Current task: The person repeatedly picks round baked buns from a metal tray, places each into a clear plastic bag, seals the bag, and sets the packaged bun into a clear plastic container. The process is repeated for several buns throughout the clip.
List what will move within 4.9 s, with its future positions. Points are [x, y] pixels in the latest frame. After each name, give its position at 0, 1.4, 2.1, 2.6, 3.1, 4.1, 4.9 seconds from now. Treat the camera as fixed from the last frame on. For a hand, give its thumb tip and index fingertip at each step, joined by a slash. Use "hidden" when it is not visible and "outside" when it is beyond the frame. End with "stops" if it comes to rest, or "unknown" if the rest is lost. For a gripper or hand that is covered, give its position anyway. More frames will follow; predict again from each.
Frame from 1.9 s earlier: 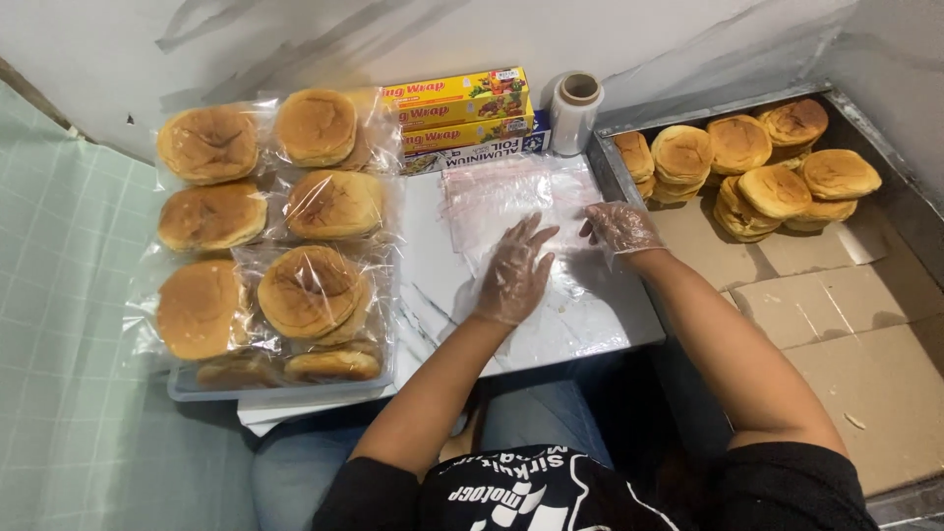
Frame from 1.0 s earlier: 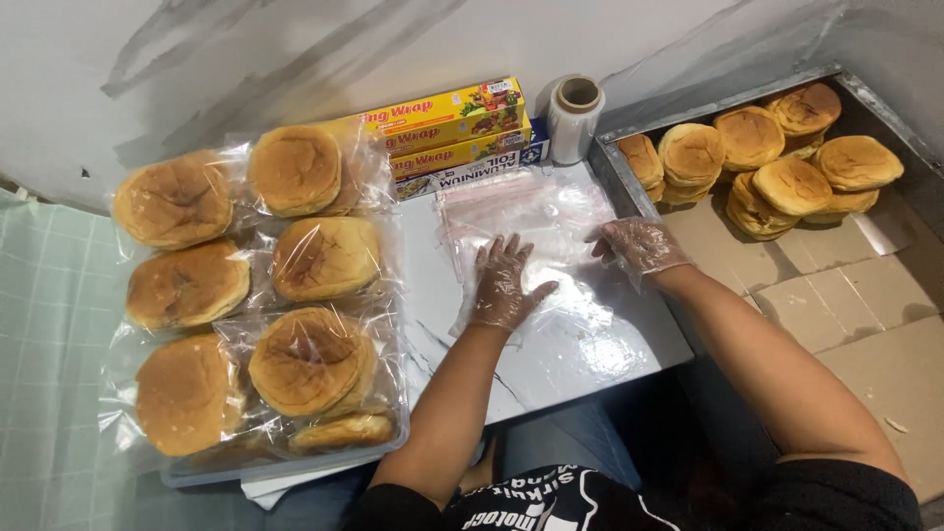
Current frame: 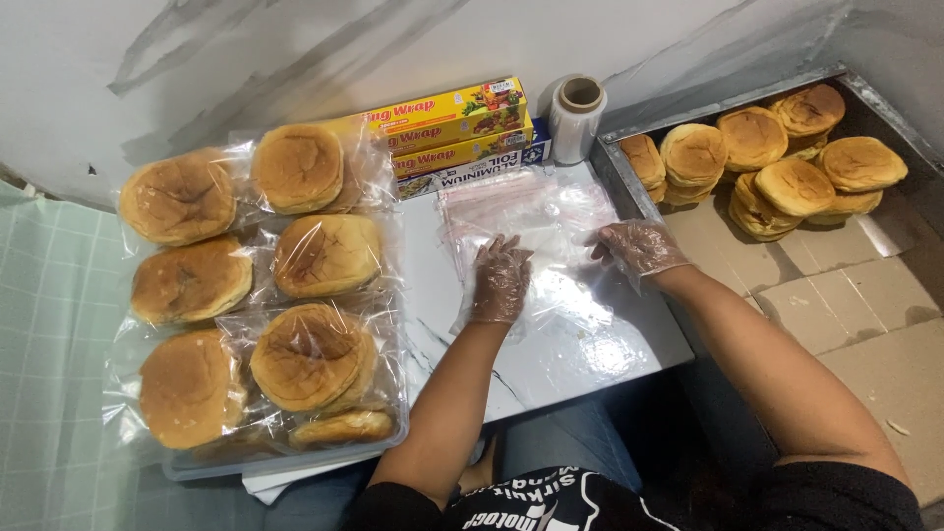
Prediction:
clear plastic zip bag: [550, 263] [548, 260] [550, 263] [554, 261] [549, 253] [551, 278] [556, 284]
left hand: [528, 263]/[529, 254] [516, 244]/[517, 241] [534, 257]/[548, 234] [542, 249]/[558, 242] [485, 229]/[455, 205] [530, 242]/[522, 219] [538, 236]/[540, 233]
right hand: [593, 225]/[587, 256] [583, 230]/[578, 251] [596, 221]/[578, 207] [582, 256]/[577, 195] [627, 230]/[608, 172] [559, 279]/[553, 234] [590, 238]/[573, 203]

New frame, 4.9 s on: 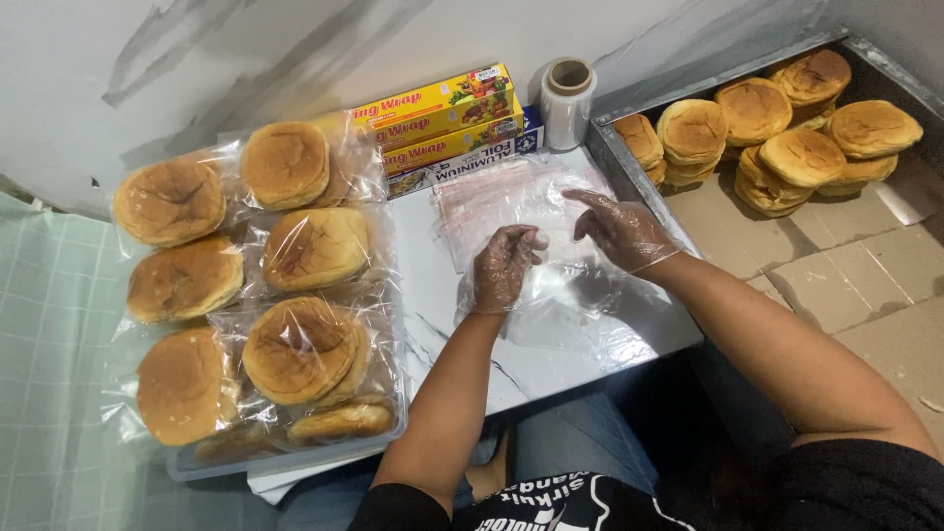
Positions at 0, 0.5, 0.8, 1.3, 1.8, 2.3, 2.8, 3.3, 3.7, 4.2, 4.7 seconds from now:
clear plastic zip bag: [552, 276] [554, 281] [556, 283] [561, 289] [558, 301] [556, 301] [563, 297] [573, 311] [570, 287] [569, 242] [560, 234]
left hand: [532, 228]/[533, 225] [527, 229]/[525, 231] [520, 228]/[518, 230] [536, 237]/[533, 239] [545, 239]/[540, 245] [540, 244]/[538, 245] [537, 250]/[549, 257] [534, 266]/[541, 262] [528, 237]/[558, 251] [533, 235]/[516, 208] [532, 244]/[475, 198]
right hand: [584, 227]/[565, 193] [578, 222]/[569, 201] [581, 224]/[580, 206] [564, 257]/[565, 204] [577, 250]/[556, 211] [584, 242]/[564, 205] [583, 248]/[568, 207] [587, 252]/[563, 229] [590, 277]/[577, 266] [591, 232]/[574, 197] [621, 175]/[597, 160]

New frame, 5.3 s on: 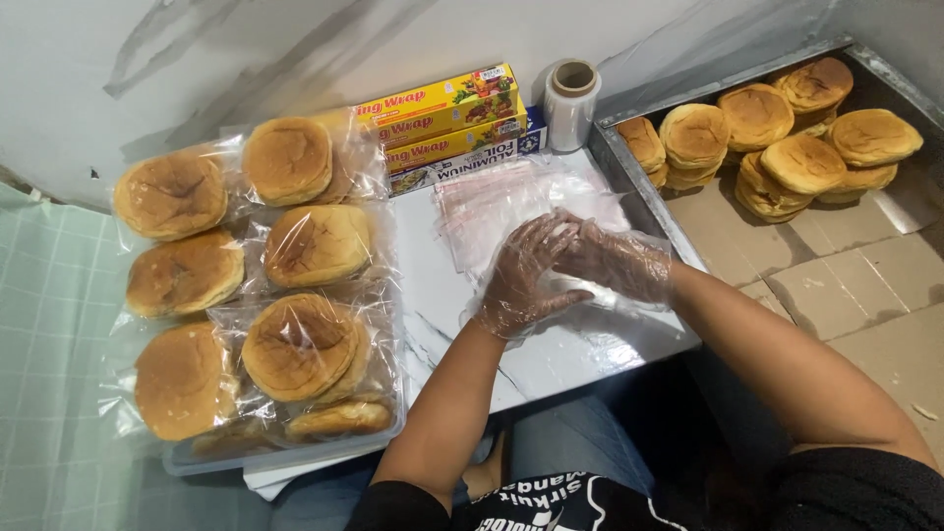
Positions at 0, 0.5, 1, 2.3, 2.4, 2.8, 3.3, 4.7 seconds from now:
left hand: [586, 288]/[576, 233] [542, 245]/[541, 235] [563, 255]/[561, 247] [581, 269]/[589, 265] [578, 269]/[586, 261] [554, 277]/[566, 232] [527, 247]/[551, 229] [564, 262]/[574, 228]
right hand: [599, 208]/[555, 224] [580, 258]/[542, 246] [579, 259]/[557, 249] [567, 271]/[571, 266] [568, 282]/[553, 266] [565, 282]/[551, 257] [580, 258]/[544, 253] [562, 268]/[555, 254]

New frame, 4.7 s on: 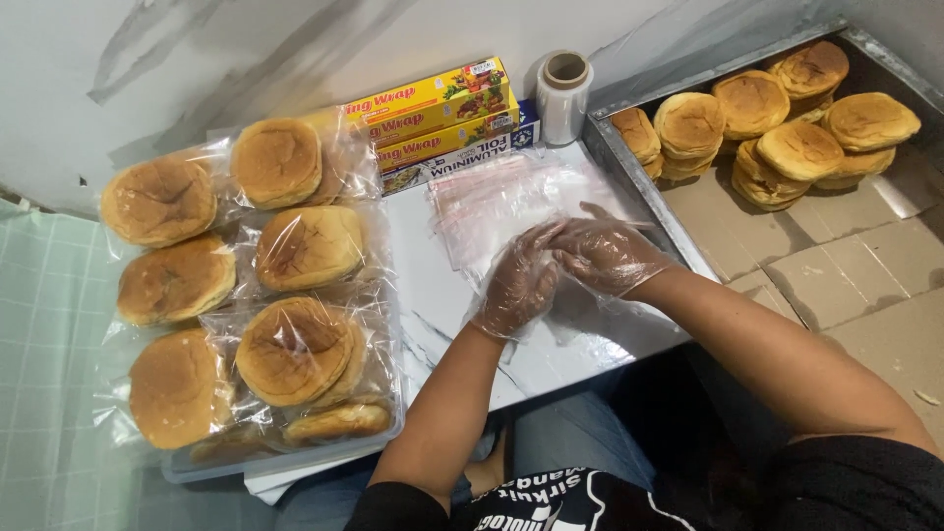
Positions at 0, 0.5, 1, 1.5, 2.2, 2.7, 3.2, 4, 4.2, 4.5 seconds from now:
round golden baked bun: [799, 150] [799, 150] [799, 150] [801, 147] [802, 145] [878, 116] [596, 299] [555, 212] [545, 203] [544, 197]
clear plastic zip bag: [546, 257] [542, 254] [541, 246] [562, 246] [564, 246] [564, 244] [559, 242] [558, 235] [549, 225] [547, 222]
left hand: [558, 256]/[568, 221] [580, 271]/[598, 244] [602, 277]/[611, 244] [525, 247]/[528, 213] [531, 248]/[536, 216] [532, 249]/[535, 217] [529, 247]/[533, 215] [555, 249]/[557, 211] [567, 268]/[577, 228] [573, 298]/[570, 227]
right hand: [557, 262]/[550, 248] [551, 258]/[532, 229] [602, 212]/[561, 205] [799, 95]/[820, 78] [777, 163]/[807, 137] [859, 142]/[888, 126] [593, 283]/[585, 276] [556, 227]/[548, 198] [556, 231]/[551, 189] [567, 226]/[557, 179]

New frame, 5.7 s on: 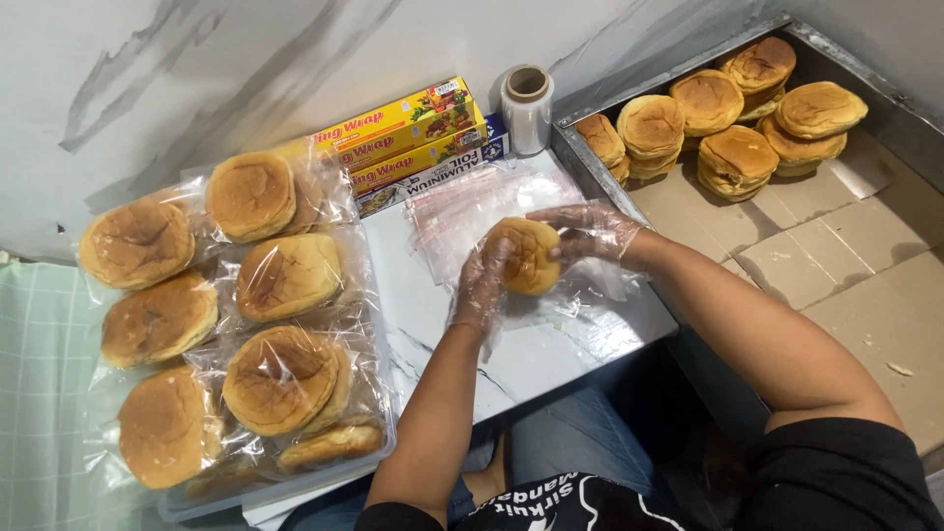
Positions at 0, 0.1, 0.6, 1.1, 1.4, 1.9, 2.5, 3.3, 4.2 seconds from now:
round golden baked bun: [522, 255] [517, 253] [473, 233] [500, 229] [520, 240] [518, 247] [513, 242] [521, 255] [510, 265]
clear plastic zip bag: [533, 261] [528, 258] [487, 225] [514, 224] [514, 238] [514, 245] [514, 244] [521, 253] [516, 266]
left hand: [515, 230]/[511, 224] [518, 236]/[504, 227] [448, 223]/[439, 218] [488, 226]/[454, 217] [473, 232]/[444, 215] [452, 233]/[472, 232] [458, 236]/[479, 234] [468, 244]/[467, 268] [476, 253]/[469, 272]
right hand: [551, 251]/[529, 214] [547, 240]/[531, 206] [579, 176]/[543, 192] [544, 202]/[532, 200] [549, 199]/[542, 205] [542, 196]/[532, 207] [554, 198]/[551, 199] [559, 201]/[567, 222] [519, 273]/[505, 247]

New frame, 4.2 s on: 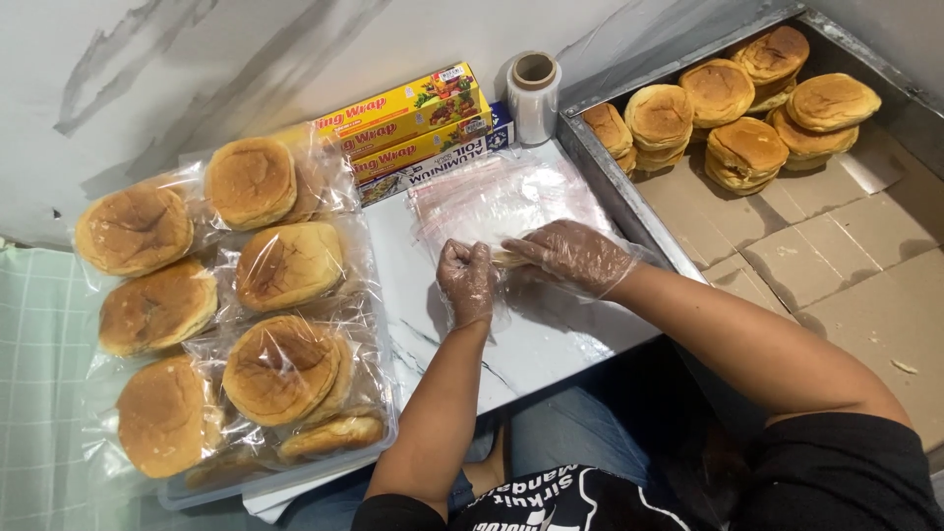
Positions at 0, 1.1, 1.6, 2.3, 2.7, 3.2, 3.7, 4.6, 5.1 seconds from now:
round golden baked bun: [515, 257] [543, 258] [485, 216] [468, 267] [126, 320] [154, 304] stops
clear plastic zip bag: [521, 258] [544, 261] [487, 221] [469, 263] [141, 317] [159, 304] stops
left hand: [480, 244]/[472, 263] [528, 237]/[533, 240] [459, 212]/[465, 212] [440, 335]/[472, 303] [118, 352]/[150, 329] [154, 333]/[141, 335] [295, 486]/[298, 481] [525, 263]/[501, 231] [516, 253]/[502, 229]
right hand: [524, 265]/[510, 239] [545, 192]/[551, 202] [543, 216]/[539, 197] [608, 147]/[563, 172] [590, 153]/[554, 179] [580, 161]/[549, 186] [568, 177]/[563, 183] [572, 180]/[570, 178] [573, 185]/[571, 182]

